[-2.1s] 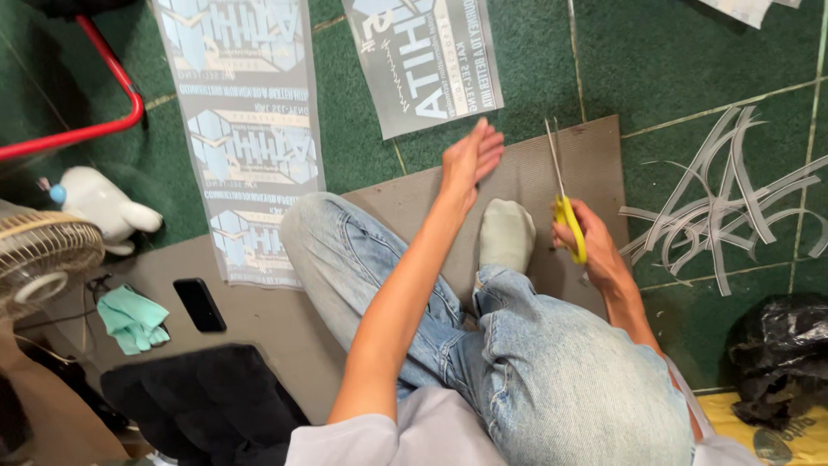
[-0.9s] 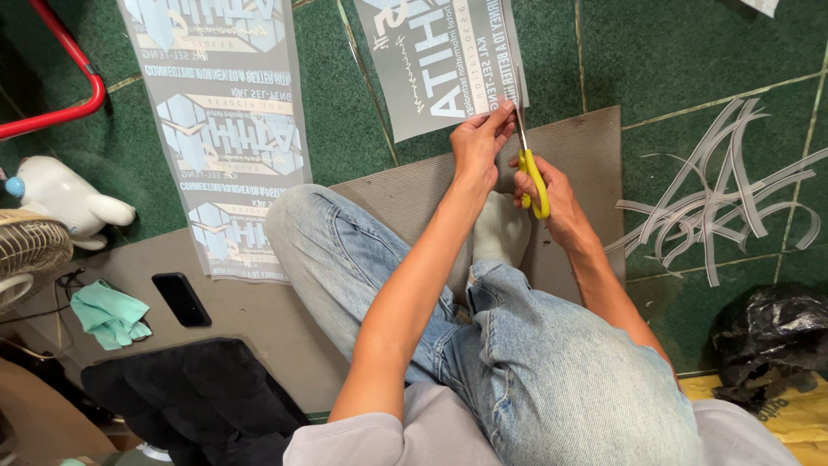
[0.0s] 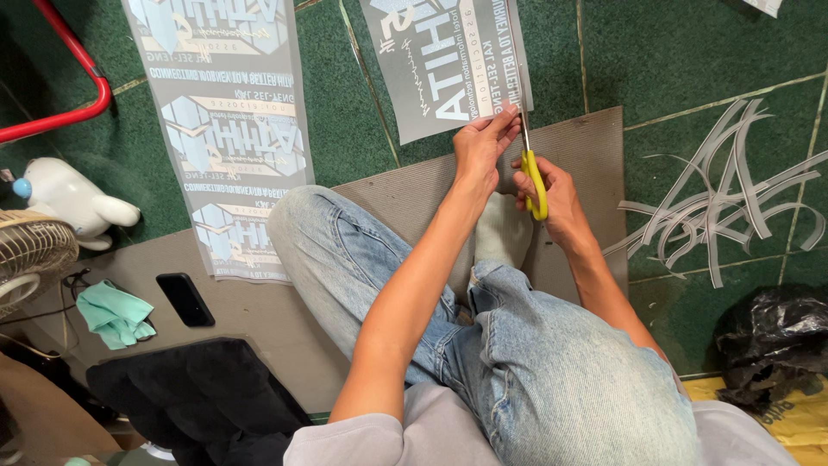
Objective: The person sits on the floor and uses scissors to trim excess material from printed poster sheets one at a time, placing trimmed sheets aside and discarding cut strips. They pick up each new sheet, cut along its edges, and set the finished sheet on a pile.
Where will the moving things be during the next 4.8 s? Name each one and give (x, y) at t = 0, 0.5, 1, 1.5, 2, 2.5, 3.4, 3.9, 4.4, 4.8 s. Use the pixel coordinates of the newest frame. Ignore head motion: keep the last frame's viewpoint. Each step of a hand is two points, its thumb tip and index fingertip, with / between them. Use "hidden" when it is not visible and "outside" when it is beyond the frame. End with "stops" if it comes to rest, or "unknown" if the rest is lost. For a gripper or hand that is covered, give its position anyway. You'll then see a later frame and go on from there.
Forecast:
yellow-handled scissors: (529, 153) (529, 151) (530, 147) (532, 139) (537, 129) (544, 124) (548, 116) (549, 108) (552, 104) (551, 101)
single-logo printed film sheet: (448, 58) (446, 57) (452, 58) (456, 59) (460, 60) (468, 67) (473, 76) (475, 84) (479, 92) (479, 94)
left hand: (509, 109)/(512, 109) (510, 112)/(513, 111) (513, 116)/(515, 116) (516, 125)/(518, 126) (522, 128)/(523, 131) (530, 139)/(531, 142) (534, 151)/(536, 152) (535, 159)/(536, 159) (539, 168)/(540, 168) (538, 172)/(540, 168)
right hand: (515, 174)/(513, 167) (514, 175)/(513, 169) (515, 169)/(514, 164) (516, 164)/(516, 158) (520, 155)/(519, 152) (528, 145)/(525, 143) (529, 144)/(528, 135) (533, 131)/(530, 128) (534, 130)/(531, 120) (535, 127)/(534, 118)

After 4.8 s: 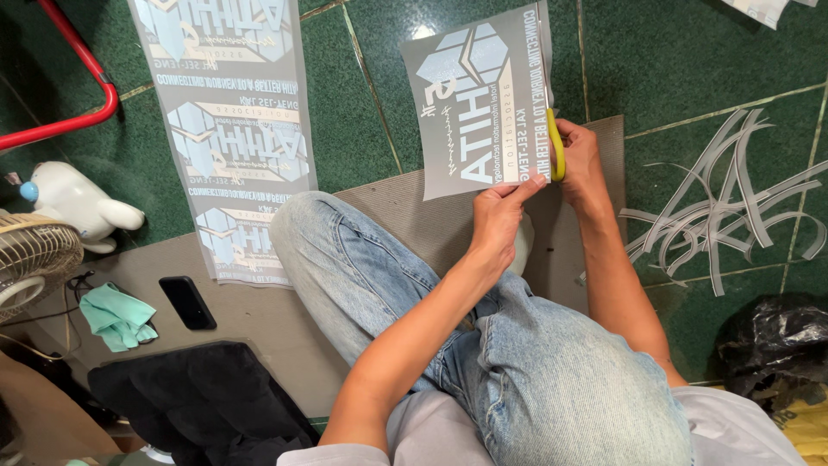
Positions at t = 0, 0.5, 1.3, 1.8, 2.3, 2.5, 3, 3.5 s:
yellow-handled scissors: (550, 113) (551, 110) (551, 109) (549, 102) (596, 106) (657, 136) (641, 211) (641, 211)
single-logo printed film sheet: (479, 105) (480, 110) (481, 117) (480, 120) (473, 127) stops
thin translucent film strip: hidden hidden hidden hidden (573, 71) (573, 71) (573, 71) (667, 143)
left hand: (539, 181)/(541, 176) (539, 188)/(541, 181) (539, 195)/(541, 189) (537, 198)/(538, 193) (530, 197)/(530, 198) (531, 200)/(531, 202) (506, 191)/(520, 202) (493, 186)/(516, 199)
right hand: (535, 135)/(534, 126) (538, 135)/(536, 126) (538, 133)/(537, 124) (538, 128)/(537, 123) (575, 129)/(590, 118) (626, 163)/(663, 160) (634, 163)/(640, 162) (679, 199)/(695, 183)

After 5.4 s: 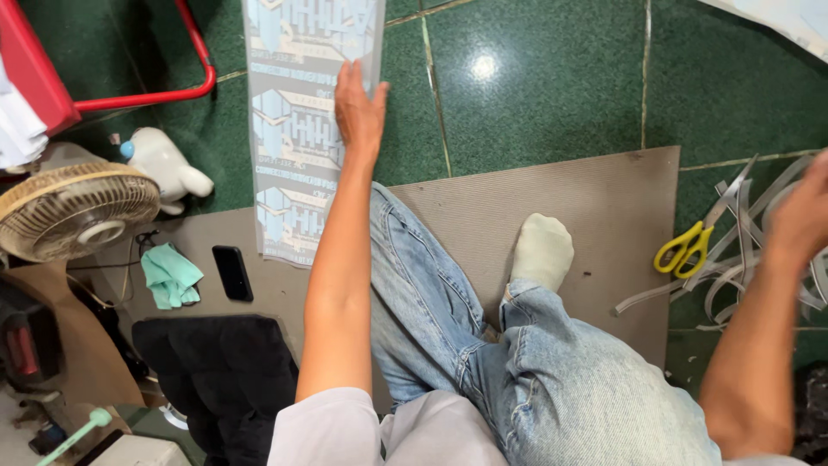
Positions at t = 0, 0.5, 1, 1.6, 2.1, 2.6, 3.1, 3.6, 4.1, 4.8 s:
yellow-handled scissors: (702, 229) (702, 229) (704, 227) (698, 225) (659, 245) (620, 203) (616, 181) (613, 163) stops
long three-logo printed film sheet: (308, 126) (304, 124) (307, 123) (327, 86) (414, 65) (419, 70) stops
left hand: (384, 77)/(355, 54) (363, 76)/(358, 80) (374, 73)/(339, 47) (401, 83)/(407, 54) (468, 123)/(484, 101) (566, 122)/(576, 130) (585, 101)/(591, 112) (592, 98)/(596, 104) (591, 110)/(594, 113) (592, 115)/(597, 119)

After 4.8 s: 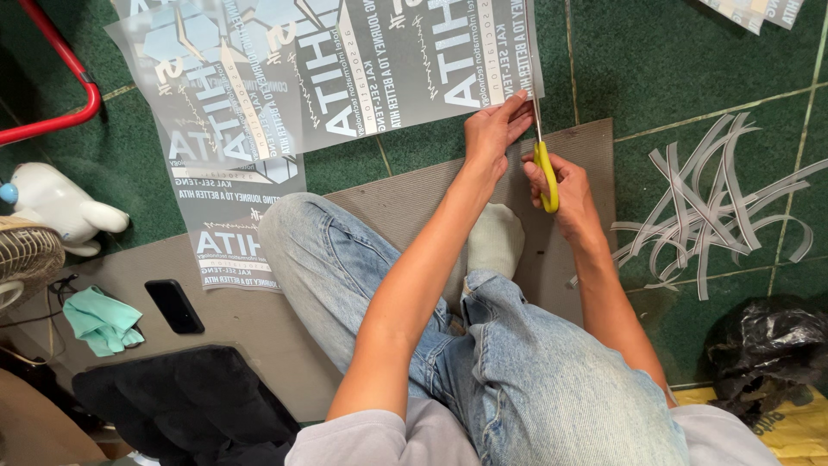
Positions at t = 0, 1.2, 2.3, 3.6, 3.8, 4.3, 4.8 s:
yellow-handled scissors: (541, 144) (543, 138) (547, 135) (556, 123) (557, 122) (558, 119) (560, 114)
long three-logo printed film sheet: (338, 71) (340, 74) (349, 83) (353, 88) (353, 90) (355, 97) (358, 106)
left hand: (521, 93)/(527, 96) (526, 112)/(526, 122) (533, 135)/(533, 147) (540, 150)/(539, 163) (538, 152)/(539, 164) (540, 159)/(538, 175) (541, 170)/(542, 179)
right hand: (527, 166)/(524, 161) (525, 160)/(524, 155) (530, 153)/(528, 159) (542, 142)/(534, 135) (540, 139)/(534, 134) (541, 134)/(534, 133) (540, 132)/(535, 124)

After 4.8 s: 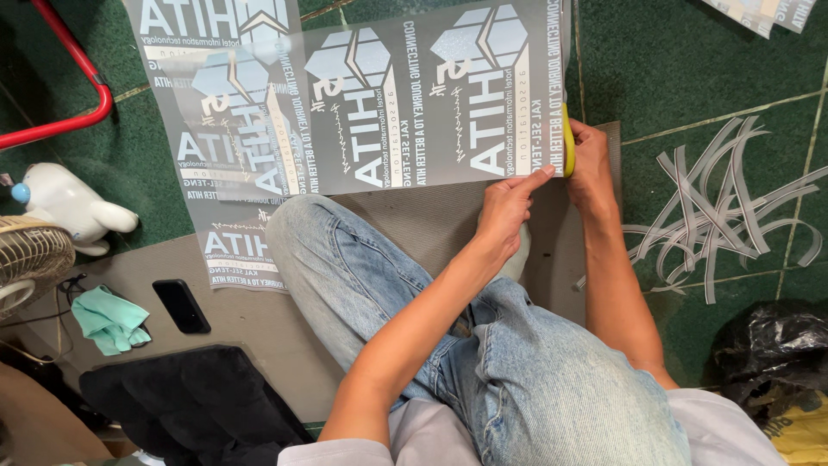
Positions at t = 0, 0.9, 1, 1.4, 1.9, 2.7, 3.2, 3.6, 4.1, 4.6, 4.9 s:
yellow-handled scissors: (567, 115) (569, 109) (569, 109) (572, 109) (573, 108) (621, 243) hidden hidden hidden hidden hidden
long three-logo printed film sheet: (365, 106) (367, 111) (369, 111) (371, 113) (371, 111) (368, 117) (357, 147) stops
thin translucent film strip: hidden hidden hidden hidden hidden (569, 20) (569, 20) (571, 21) (599, 28) (694, 247) hidden
left hand: (548, 171)/(549, 181) (551, 179)/(549, 193) (551, 180)/(548, 194) (552, 182)/(550, 197) (553, 181)/(550, 195) (525, 195)/(535, 196) (307, 246)/(283, 229) (300, 235)/(282, 220) (293, 241)/(277, 224) (298, 235)/(281, 218) (300, 212)/(281, 200)
right hand: (547, 133)/(542, 125) (549, 127)/(544, 120) (549, 127)/(543, 120) (550, 121)/(545, 115) (550, 116)/(545, 110) (596, 266)/(623, 263) (581, 194)/(584, 188) (558, 94)/(560, 58) (624, 87)/(622, 87) (724, 276)/(722, 271) (687, 238)/(694, 227)

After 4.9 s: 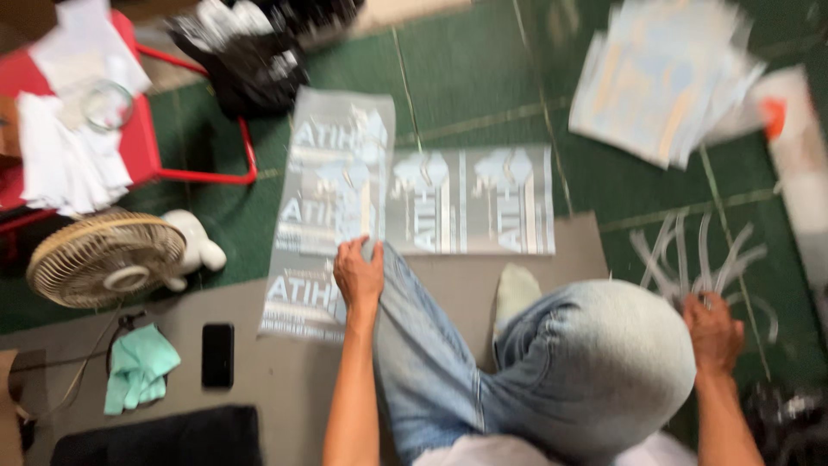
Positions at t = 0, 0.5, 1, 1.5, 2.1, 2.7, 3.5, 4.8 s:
left hand: (380, 245)/(365, 237) (388, 226)/(378, 230) (374, 217)/(369, 231) stops
right hand: (683, 302)/(685, 293) (520, 120)/(520, 112) (427, 201)/(437, 188) (438, 185)/(451, 175) (446, 176)/(455, 165) stops

